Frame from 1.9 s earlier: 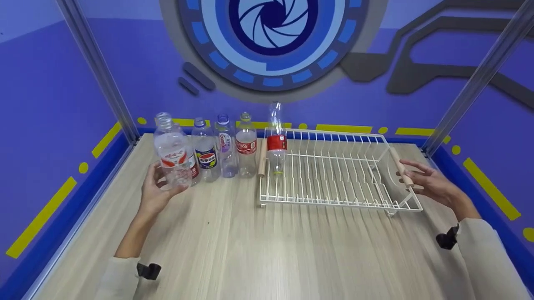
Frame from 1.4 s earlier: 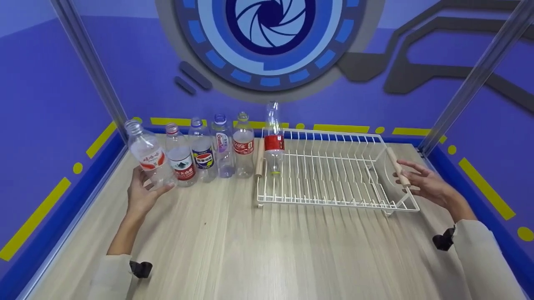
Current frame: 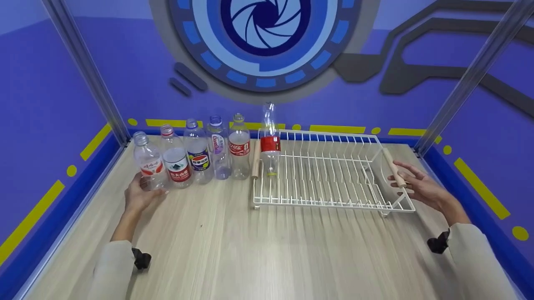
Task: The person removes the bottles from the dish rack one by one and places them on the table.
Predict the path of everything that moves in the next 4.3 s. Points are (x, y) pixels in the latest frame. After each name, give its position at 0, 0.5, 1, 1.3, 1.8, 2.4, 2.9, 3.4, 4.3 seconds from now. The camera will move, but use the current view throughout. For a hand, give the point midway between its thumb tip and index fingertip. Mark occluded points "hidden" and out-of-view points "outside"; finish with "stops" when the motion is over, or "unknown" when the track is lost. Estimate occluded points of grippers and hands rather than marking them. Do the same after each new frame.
left hand: (159, 184) (153, 194) (177, 207) (202, 203) (245, 186) (262, 182) stops
right hand: (398, 171) (398, 171) (398, 171) (399, 171) (399, 170) (399, 171) (398, 170) (399, 152) (326, 149)

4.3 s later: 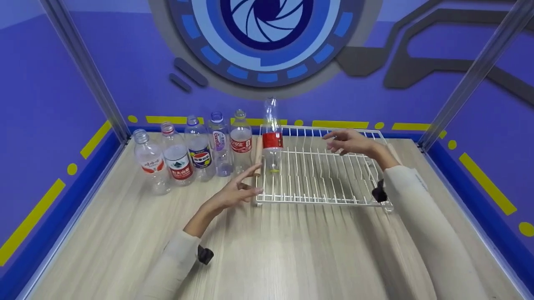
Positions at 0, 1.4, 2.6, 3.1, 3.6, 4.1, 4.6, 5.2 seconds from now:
large clear bottle with red label and yellow neck ring: (272, 138) (272, 137) (288, 138) (303, 146) (313, 150) (312, 161) (307, 173) (297, 180)
right hand: (329, 145) (275, 156) (305, 148) (325, 149) (339, 151) (340, 160) (334, 170) (327, 176)

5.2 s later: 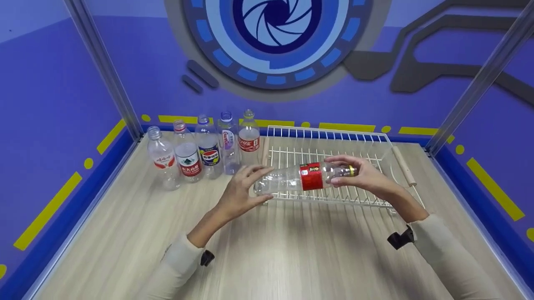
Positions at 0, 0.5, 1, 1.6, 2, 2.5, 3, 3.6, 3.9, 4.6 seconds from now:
large clear bottle with red label and yellow neck ring: (302, 178) (298, 178) (277, 170) (224, 139) (206, 138) (183, 145) (156, 148) (135, 151) (129, 156) (130, 165)
left hand: (276, 185) (273, 182) (256, 180) (223, 170) (216, 171) (201, 168) (175, 168) (152, 170) (146, 172) (147, 183)
right hand: (331, 175) (329, 179) (351, 168) (395, 158) (411, 158) (405, 168) stops

